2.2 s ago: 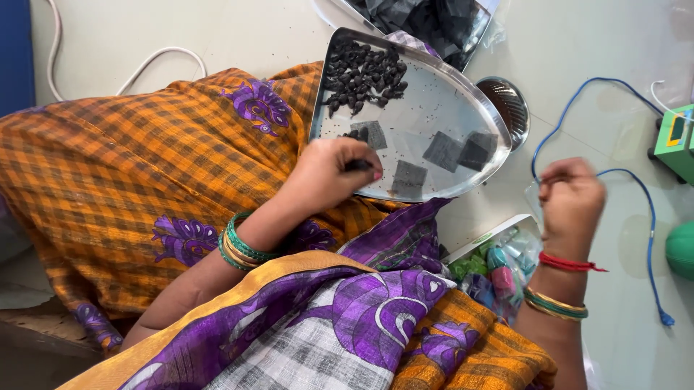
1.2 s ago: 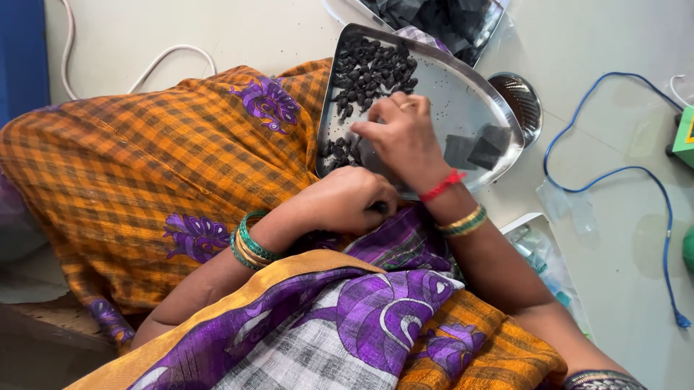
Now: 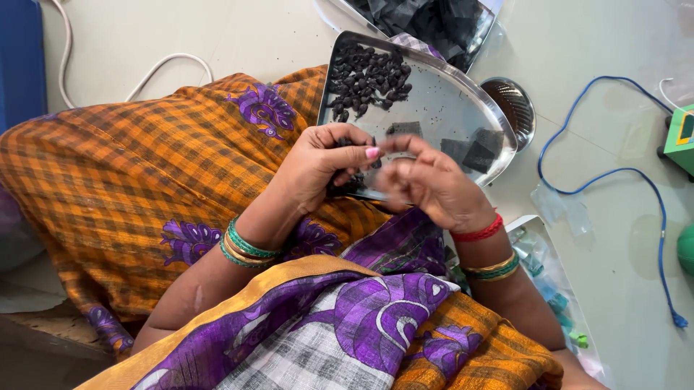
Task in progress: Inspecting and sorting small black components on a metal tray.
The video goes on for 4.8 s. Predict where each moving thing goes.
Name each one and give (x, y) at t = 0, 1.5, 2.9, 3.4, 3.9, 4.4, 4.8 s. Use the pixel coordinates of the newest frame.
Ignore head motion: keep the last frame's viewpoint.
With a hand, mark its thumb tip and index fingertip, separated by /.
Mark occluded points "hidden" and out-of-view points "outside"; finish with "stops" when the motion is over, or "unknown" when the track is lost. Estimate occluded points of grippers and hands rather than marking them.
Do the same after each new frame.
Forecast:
string of small black fabric buds: (349, 173) (364, 153) (348, 177) (354, 170) (349, 179) (358, 166) (359, 170)
left hand: (371, 151)/(369, 150) (380, 149)/(382, 151) (363, 139)/(367, 134) (372, 155)/(364, 147) (371, 152)/(377, 145) (378, 173)/(376, 168) (382, 181)/(373, 174)
right hand: (412, 154)/(399, 137) (388, 177)/(385, 176) (462, 173)/(475, 135) (435, 190)/(465, 113) (401, 191)/(377, 169) (542, 182)/(523, 170) (395, 127)/(380, 121)

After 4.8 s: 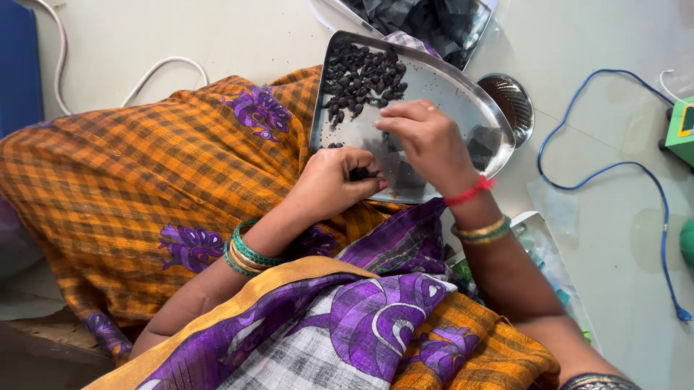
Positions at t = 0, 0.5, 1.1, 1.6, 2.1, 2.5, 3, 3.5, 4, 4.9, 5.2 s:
string of small black fabric buds: (360, 173) (352, 163) (354, 158) (349, 158) (344, 152) (355, 159) (364, 166) (351, 179) (351, 184) (359, 167) (351, 185)
left hand: (383, 184)/(374, 176) (378, 173)/(376, 171) (382, 164)/(383, 155) (381, 167)/(381, 164) (373, 147)/(371, 147) (386, 162)/(383, 157) (391, 174)/(391, 172) (375, 155)/(369, 147) (367, 148)/(376, 132) (382, 164)/(372, 157) (370, 154)/(382, 141)
right hand: (395, 130)/(380, 124) (399, 136)/(397, 127) (402, 162)/(407, 153) (422, 174)/(414, 176) (415, 180)/(408, 182) (420, 128)/(413, 135) (411, 135)/(409, 138) (430, 232)/(421, 235) (398, 189)/(374, 161) (390, 187)/(424, 108) (396, 192)/(372, 171)

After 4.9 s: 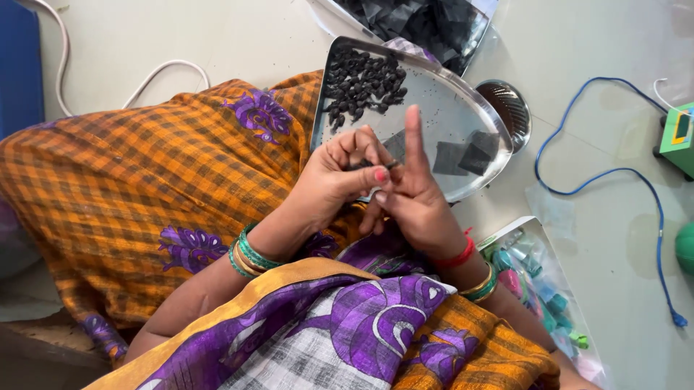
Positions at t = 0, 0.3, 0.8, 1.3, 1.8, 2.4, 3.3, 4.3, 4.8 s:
string of small black fabric buds: (357, 168) (349, 185) (354, 164) (360, 169) (343, 177) (350, 159) (353, 161) stops
left hand: (380, 165)/(370, 157) (368, 155)/(380, 142) (382, 170)/(381, 169) (386, 178)/(380, 172) (368, 146)/(371, 146) (377, 164)/(378, 160) (379, 160)/(380, 158) (382, 169)/(382, 152) (381, 167)/(373, 161)
right hand: (388, 188)/(421, 110) (394, 193)/(370, 171) (568, 177)/(572, 184) (367, 118)/(352, 111) (409, 134)/(415, 121) (411, 183)/(395, 173) (401, 153)/(395, 154) (479, 152)/(477, 121) (388, 195)/(400, 121)

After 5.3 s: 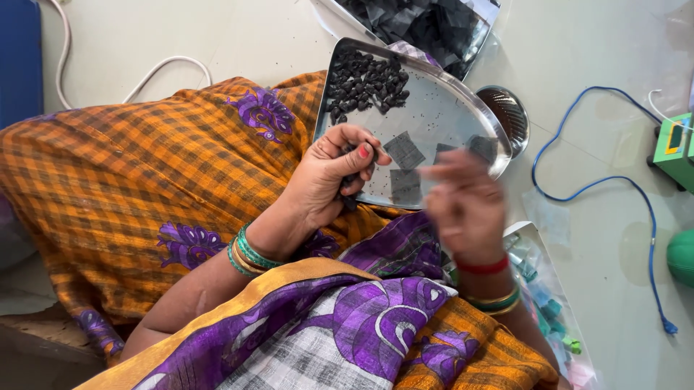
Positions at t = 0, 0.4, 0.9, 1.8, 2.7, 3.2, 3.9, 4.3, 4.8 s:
string of small black fabric buds: (348, 181) (347, 182) (348, 183) (385, 235) (345, 189) (344, 194) (342, 182) (343, 176) (349, 159)
small black fabric bud: hidden hidden hidden hidden (427, 129) (385, 180) (368, 152) (365, 143) hidden
left hand: (365, 147)/(369, 142) (364, 149)/(363, 138) (365, 153)/(363, 149) (394, 254)/(401, 248) (372, 157)/(371, 159) (379, 172)/(380, 171) (370, 155)/(368, 156) (356, 134)/(359, 136) (380, 157)/(374, 153)
right hand: (446, 188)/(455, 146) (431, 242)/(410, 248) (397, 199)/(381, 152) (492, 149)/(477, 129) (429, 134)/(423, 121) (398, 175)/(391, 168) (426, 165)/(420, 167) (417, 170)/(409, 169) (417, 156)/(410, 158)

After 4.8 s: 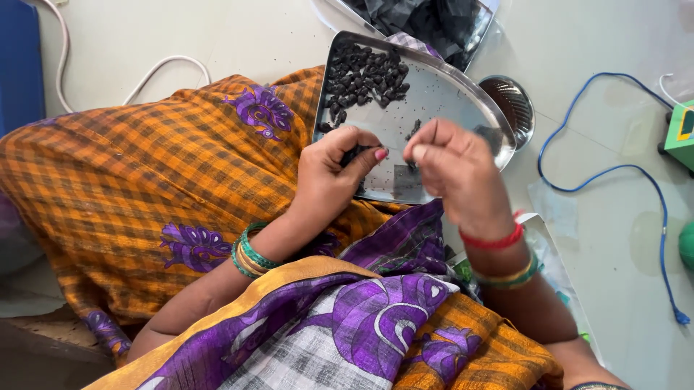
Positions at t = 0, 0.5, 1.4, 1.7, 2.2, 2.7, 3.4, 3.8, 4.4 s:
string of small black fabric buds: (351, 156) (362, 170) (345, 182) (345, 180) (343, 175) (348, 180) (345, 180) (343, 175) (358, 167)
left hand: (382, 154)/(376, 149) (390, 172)/(393, 171) (365, 146)/(363, 145) (367, 150)/(373, 144) (356, 141)/(355, 134) (371, 155)/(370, 150) (359, 143)/(360, 129) (361, 142)/(368, 139) (381, 174)/(381, 168)
right hand: (420, 152)/(412, 154) (416, 145)/(412, 147) (396, 200)/(382, 154) (407, 203)/(387, 164) (435, 229)/(404, 227) (383, 186)/(389, 112) (391, 189)/(364, 155) (407, 184)/(402, 145) (537, 186)/(523, 171)

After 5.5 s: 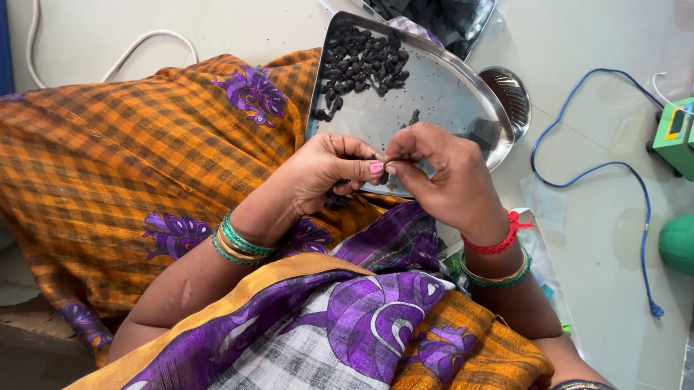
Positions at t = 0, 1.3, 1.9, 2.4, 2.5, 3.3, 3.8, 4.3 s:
string of small black fabric buds: (339, 188) (347, 155) (357, 154) (353, 174) (350, 172) (340, 174) stops
left hand: (376, 167)/(379, 165) (367, 130)/(369, 126) (381, 157)/(383, 153) (381, 159)/(379, 152) (378, 154)/(377, 149) (367, 140)/(359, 128) (372, 147)/(367, 137) (360, 132)/(361, 129)
right hand: (393, 166)/(394, 155) (380, 170)/(377, 177) (482, 151)/(483, 116) (388, 192)/(403, 113) (394, 193)/(397, 122) (429, 224)/(411, 227) (392, 186)/(386, 134) (444, 178)/(451, 163)

